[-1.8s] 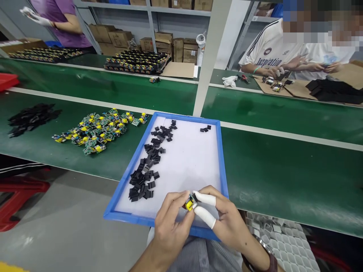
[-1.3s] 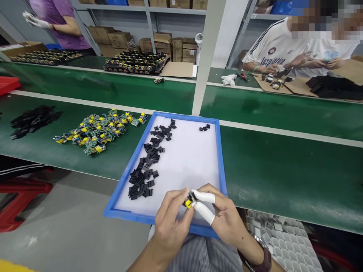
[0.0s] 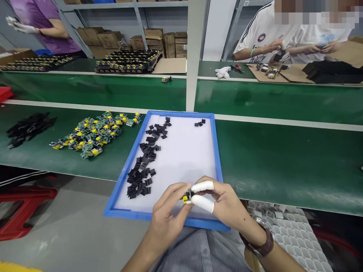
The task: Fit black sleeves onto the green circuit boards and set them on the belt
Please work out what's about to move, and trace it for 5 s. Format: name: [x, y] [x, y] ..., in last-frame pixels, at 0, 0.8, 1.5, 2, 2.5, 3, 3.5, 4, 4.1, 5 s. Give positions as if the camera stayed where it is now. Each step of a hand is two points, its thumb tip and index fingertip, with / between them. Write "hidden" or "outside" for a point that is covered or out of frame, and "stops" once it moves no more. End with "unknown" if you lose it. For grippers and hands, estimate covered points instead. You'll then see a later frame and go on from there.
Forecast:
green circuit board with yellow transformer: [188, 196] [185, 196] [192, 205] [196, 212] [197, 213] [197, 210] [191, 209] [193, 203] [193, 203] [197, 204]
small black sleeve: [191, 193] [192, 196] [196, 200] [196, 202] [197, 205] [198, 208] [193, 207] [196, 201] [196, 201] hidden
left hand: [188, 203]/[192, 186] [188, 203]/[187, 188] [192, 208]/[196, 193] [187, 217]/[194, 201] [188, 222]/[195, 202] [191, 218]/[197, 202] [190, 214]/[195, 198] [193, 210]/[197, 191] [193, 210]/[197, 190] [193, 209]/[197, 195]
right hand: [193, 197]/[190, 194] [198, 197]/[195, 196] [197, 200]/[197, 198] [198, 207]/[195, 207] [198, 213]/[196, 209] [196, 211]/[198, 211] [196, 210]/[195, 209] [205, 205]/[204, 213] [208, 206]/[202, 212] [199, 200]/[196, 199]

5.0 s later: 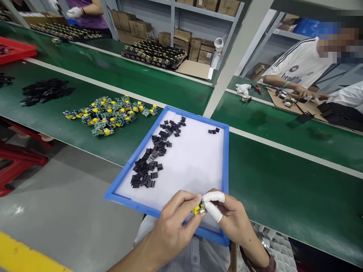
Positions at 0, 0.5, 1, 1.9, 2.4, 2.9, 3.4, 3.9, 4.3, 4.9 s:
green circuit board with yellow transformer: [199, 209] [199, 207] [197, 203] [197, 201] [261, 185] [316, 171] stops
green circuit board with yellow transformer: hidden hidden hidden hidden hidden hidden [114, 134] [126, 152] [190, 185] [188, 200]
small black sleeve: hidden hidden [200, 199] [192, 198] hidden hidden hidden hidden hidden hidden
small black sleeve: hidden hidden hidden hidden hidden hidden hidden [207, 162] [208, 188] [199, 199]
left hand: [197, 213]/[206, 199] [196, 212]/[207, 196] [196, 210]/[201, 192] [183, 203]/[190, 192] unknown
right hand: [205, 205]/[201, 203] [202, 205]/[202, 200] [202, 198]/[199, 195] [192, 214]/[193, 198] unknown

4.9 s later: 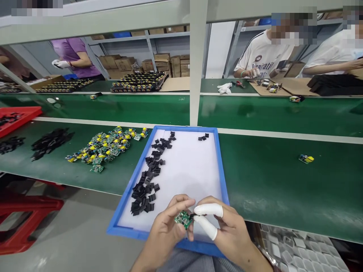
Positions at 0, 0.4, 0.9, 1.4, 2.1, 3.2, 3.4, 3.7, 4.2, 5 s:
green circuit board with yellow transformer: [183, 220] [183, 212] [189, 217] [193, 218] [188, 212] [193, 215] [193, 215] [193, 217] [194, 215] [189, 218]
small black sleeve: [192, 216] [192, 218] [194, 216] [197, 218] [201, 213] [195, 212] [195, 212] [195, 213] [197, 213] [194, 211]
left hand: [182, 220]/[192, 203] [179, 211]/[191, 202] [188, 231]/[189, 207] [196, 231]/[195, 211] [191, 226]/[188, 205] [197, 227]/[194, 210] [196, 226]/[193, 209] [196, 227]/[194, 210] [196, 224]/[195, 205] [190, 220]/[194, 208]
right hand: [199, 220]/[195, 214] [199, 223]/[196, 218] [200, 224]/[196, 214] [205, 225]/[196, 220] [208, 218]/[200, 215] [200, 218]/[193, 217] [202, 220]/[192, 217] [201, 219]/[194, 221] [199, 214]/[197, 212] [198, 224]/[189, 217]

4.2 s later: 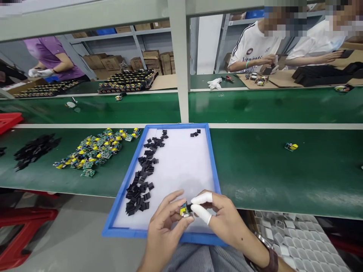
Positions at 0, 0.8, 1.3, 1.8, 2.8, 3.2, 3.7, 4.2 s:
green circuit board with yellow transformer: [185, 210] [188, 210] [185, 212] [224, 186] [277, 150] stops
pile of black sleeves: [143, 174] [143, 174] [143, 174] [143, 174] [143, 174] [140, 176] [138, 180] [140, 181]
left hand: [189, 218]/[187, 201] [183, 215]/[186, 203] [181, 213]/[183, 201] [140, 195]/[137, 180] [131, 144]/[131, 139] [135, 144]/[134, 136] [134, 146]/[137, 143] [135, 145]/[135, 140]
right hand: [191, 208]/[189, 207] [191, 218]/[181, 212] [186, 223]/[181, 214] unknown

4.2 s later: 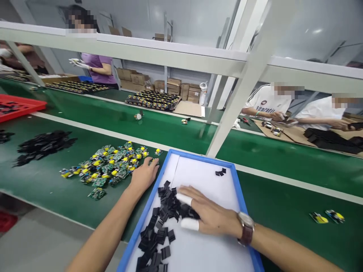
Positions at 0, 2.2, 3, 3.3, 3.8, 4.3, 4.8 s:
green circuit board with yellow transformer: hidden outside [212, 271] outside outside outside outside
small black sleeve: hidden [215, 225] outside outside outside outside outside
pile of black sleeves: [164, 219] [173, 230] stops
left hand: [158, 166]/[157, 160] outside/[185, 264] outside/[211, 250] outside/[229, 263] outside/[227, 266] outside/[229, 264] outside/[236, 270]
right hand: [182, 222]/[176, 192] [240, 226]/[222, 222] outside/[242, 269] outside outside outside outside

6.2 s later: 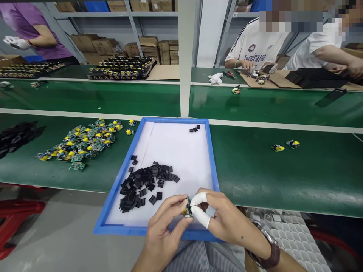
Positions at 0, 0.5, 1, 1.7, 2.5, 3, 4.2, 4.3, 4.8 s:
green circuit board with yellow transformer: [187, 207] [187, 206] [190, 206] [188, 205] [188, 207] [188, 208] [189, 218] [189, 218] [191, 216]
small black sleeve: [190, 206] [191, 203] [191, 204] [191, 204] [190, 206] [192, 205] [193, 215] stops
left hand: [186, 218]/[189, 204] [187, 216]/[189, 202] [187, 217]/[192, 204] [186, 216]/[189, 204] [187, 217]/[191, 205] [186, 216]/[190, 202] [192, 225]/[194, 212] stops
right hand: [196, 210]/[196, 218] [194, 207]/[190, 212] [201, 211]/[200, 218] [196, 211]/[196, 217] [196, 210]/[192, 213] [193, 206]/[190, 208] [193, 223]/[197, 218] [196, 220]/[198, 221] [197, 220]/[196, 221]

